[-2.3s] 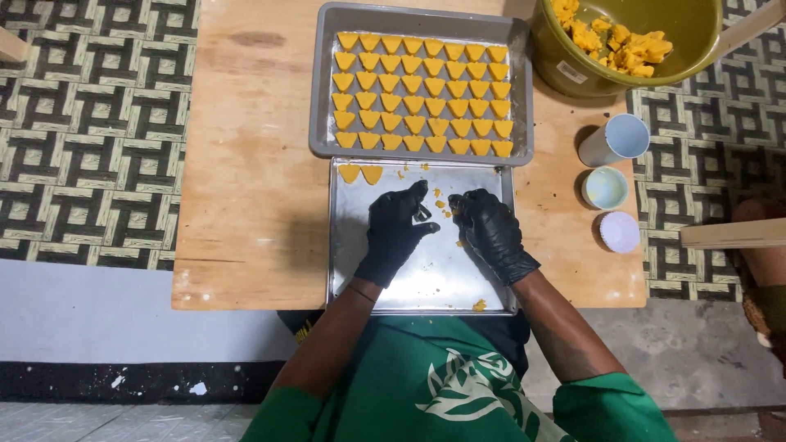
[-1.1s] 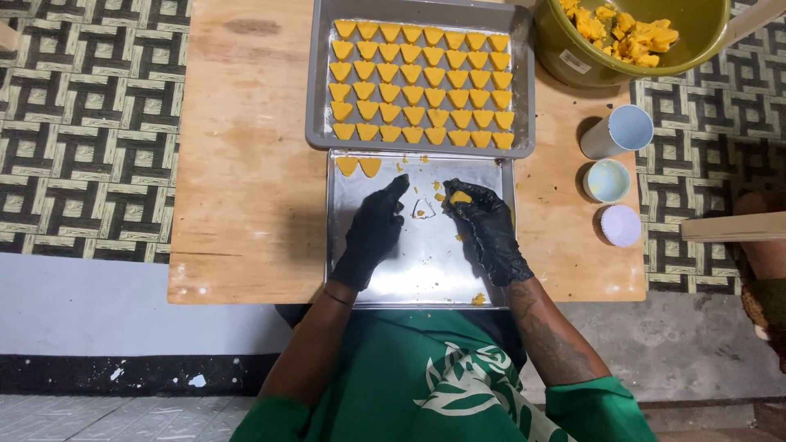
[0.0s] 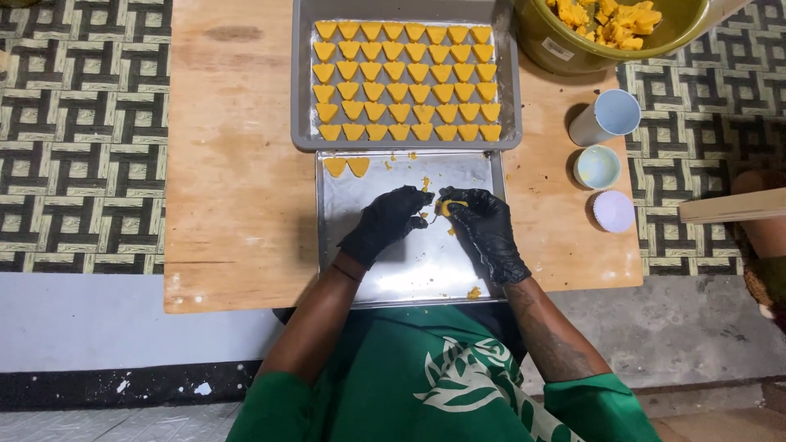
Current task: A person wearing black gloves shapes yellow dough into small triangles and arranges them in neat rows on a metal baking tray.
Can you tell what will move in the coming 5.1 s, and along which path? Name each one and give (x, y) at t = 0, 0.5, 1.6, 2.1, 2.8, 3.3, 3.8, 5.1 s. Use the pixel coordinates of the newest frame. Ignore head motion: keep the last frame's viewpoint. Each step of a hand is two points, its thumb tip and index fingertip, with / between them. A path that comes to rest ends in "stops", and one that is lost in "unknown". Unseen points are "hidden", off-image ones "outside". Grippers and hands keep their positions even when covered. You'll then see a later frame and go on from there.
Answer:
yellow dough piece: (450, 206) (429, 211) (438, 211) (430, 212) (433, 211) (436, 211) (432, 209) (426, 213)
left hand: (426, 225)/(429, 202) (425, 221)/(423, 209) (422, 221)/(423, 211) (422, 204)/(427, 186) (426, 213)/(426, 182) (429, 227)/(436, 193) (434, 239)/(418, 195) (438, 271)/(412, 198)
right hand: (443, 198)/(452, 188) (435, 208)/(433, 199) (443, 205)/(444, 193) (436, 199)/(443, 200) (434, 202)/(433, 193) (443, 207)/(441, 181) (420, 235)/(435, 188) (410, 243)/(422, 187)

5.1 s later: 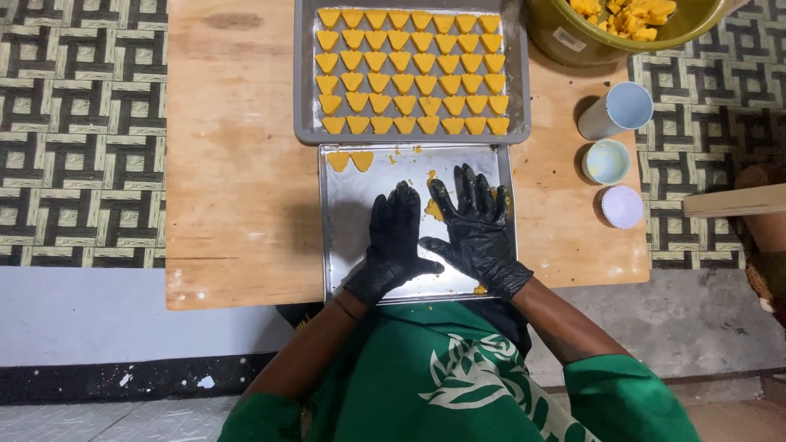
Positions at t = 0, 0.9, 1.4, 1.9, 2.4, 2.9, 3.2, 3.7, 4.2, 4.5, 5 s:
small metal triangular cookie cutter: (435, 210) (439, 204) (436, 205) (430, 203) (427, 202) (433, 194) (436, 193) (432, 199) stops
yellow dough piece: (435, 210) (439, 204) (436, 205) (430, 203) (427, 203) (433, 194) (436, 193) (432, 199) stops
left hand: (444, 267)/(419, 194) (450, 256)/(426, 190) (451, 253)/(426, 200) (444, 267)/(442, 226) (429, 262)/(425, 218) (399, 239)/(403, 225) (412, 240)/(403, 230) (408, 223)/(406, 197) (429, 207)/(418, 183) stops
right hand: (417, 240)/(430, 183) (438, 208)/(435, 183) (440, 206)/(443, 189) (430, 224)/(434, 181) (421, 231)/(423, 183) (411, 244)/(408, 189) (407, 241)/(404, 185) (418, 219)/(443, 172) (441, 199)/(444, 192) (434, 202)/(438, 189) (425, 205)/(437, 187)

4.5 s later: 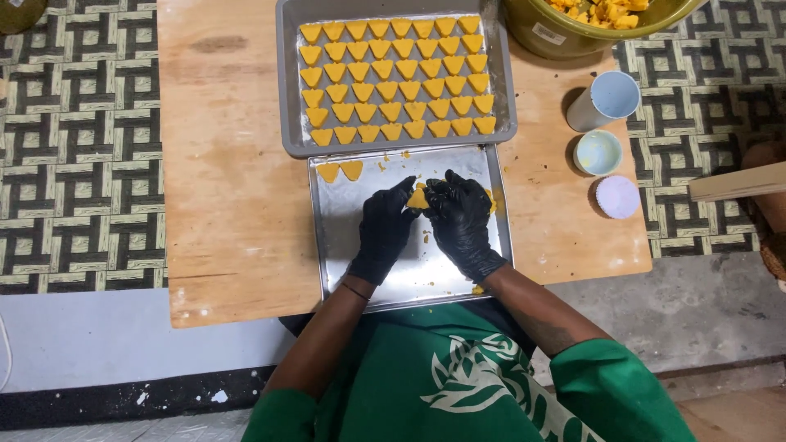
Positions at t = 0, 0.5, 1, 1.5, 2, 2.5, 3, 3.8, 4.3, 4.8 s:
small metal triangular cookie cutter: (418, 199) (417, 201) (413, 201) (409, 196) (409, 201) (409, 200) (409, 203) (424, 217) (421, 227) (424, 232)
yellow dough piece: (418, 199) (417, 201) (413, 201) (410, 195) (409, 201) (409, 200) (409, 202) (424, 217) (421, 227) (424, 232)
left hand: (421, 209)/(410, 196) (422, 205)/(412, 191) (388, 212)/(389, 190) (386, 222)/(387, 192) (377, 214)/(375, 181) (402, 215)/(399, 192) (415, 220)/(392, 177) (416, 216)/(410, 202) (435, 235)/(418, 193) (436, 239)/(408, 193)
right hand: (424, 206)/(427, 192) (415, 209)/(425, 190) (403, 217)/(412, 174) (388, 239)/(387, 186) (391, 213)/(406, 161) (403, 210)/(412, 189) (410, 205)/(417, 168) (424, 200)/(422, 199) (412, 227)/(417, 183) (419, 225)/(419, 202)

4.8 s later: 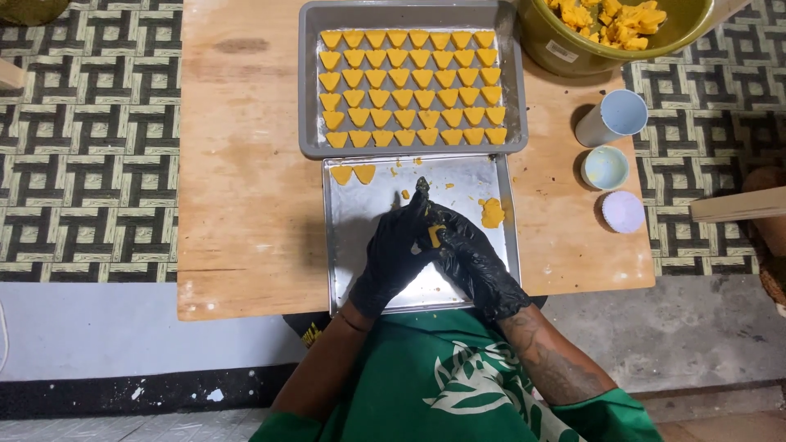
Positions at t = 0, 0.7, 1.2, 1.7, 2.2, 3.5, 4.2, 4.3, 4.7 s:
small metal triangular cookie cutter: (436, 236) (447, 221) (443, 224) (449, 220) (445, 223) (441, 226) (432, 225) (414, 219) (313, 206)
yellow dough piece: (436, 236) (447, 221) (443, 224) (450, 218) (445, 223) (443, 225) (438, 225) (443, 226) (388, 198)
left hand: (445, 245)/(420, 198) (448, 245)/(413, 190) (452, 232)/(443, 205) (456, 239)/(441, 196) (450, 237)/(442, 204) (448, 244)/(448, 211) (437, 234)/(439, 202) (426, 230)/(417, 194) (337, 206)/(305, 195)
right hand: (431, 229)/(430, 207) (451, 210)/(452, 185) (449, 215)/(462, 192) (454, 214)/(461, 197) (443, 215)/(449, 199) (438, 220)/(447, 204) (467, 213)/(454, 208) (453, 222)/(447, 205) (384, 198)/(389, 169)

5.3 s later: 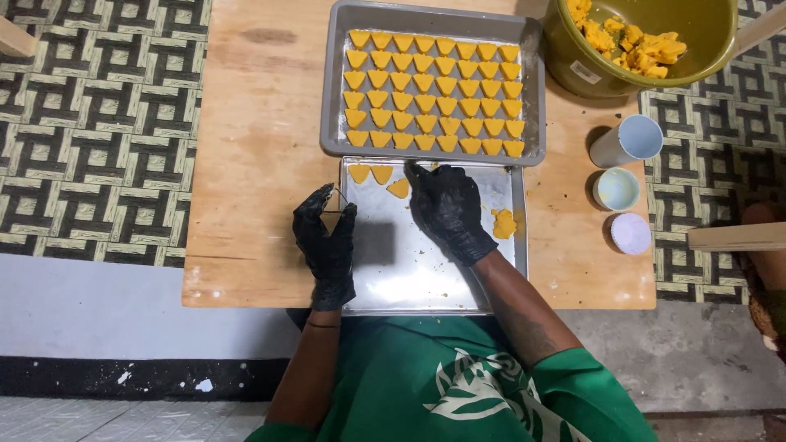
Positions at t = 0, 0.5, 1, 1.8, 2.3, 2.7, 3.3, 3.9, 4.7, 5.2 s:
small metal triangular cookie cutter: (334, 201) (342, 203) (343, 203) (341, 203) (343, 203) (342, 203) (374, 213) (408, 220) (405, 227) (408, 241)
yellow dough piece: (398, 188) (398, 188) (401, 186) (407, 173) stops
left hand: (356, 203)/(327, 191) (361, 206)/(333, 192) (363, 204)/(334, 191) (362, 204)/(333, 190) (362, 204)/(335, 191) (362, 205)/(333, 191) (393, 217)/(371, 194) (417, 229)/(416, 211) (418, 232)/(411, 206) (419, 256)/(415, 232)
right hand: (417, 193)/(409, 167) (425, 193)/(448, 165) (379, 242)/(391, 202) (373, 218)/(394, 178) (406, 231)/(423, 185) (395, 224)/(420, 175) (404, 204)/(432, 163) (419, 199)/(420, 174) (423, 208)/(421, 185) (419, 213)/(418, 189)

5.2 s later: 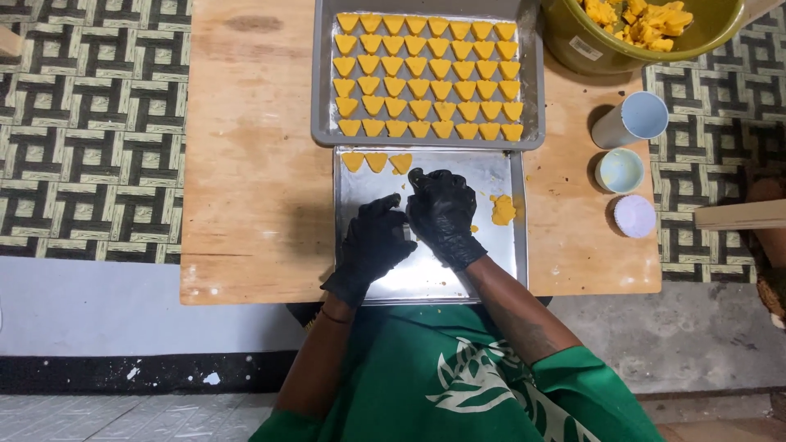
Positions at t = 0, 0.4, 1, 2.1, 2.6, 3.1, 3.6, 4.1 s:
small metal triangular cookie cutter: (404, 232) (398, 235) (385, 242) (368, 250) (367, 252) (382, 253) stops
left hand: (416, 247)/(411, 223) (409, 252)/(402, 231) (410, 257)/(394, 232) (392, 265)/(384, 232) (394, 263)/(383, 232) (394, 273)/(393, 245) (400, 274)/(400, 247) (403, 266)/(398, 223)
right hand: (415, 203)/(413, 178) (413, 210)/(412, 193) (441, 181)/(445, 158) (439, 257)/(448, 225) (403, 255)/(402, 241) (453, 210)/(455, 187) (425, 214)/(424, 208) (424, 290)/(412, 284)

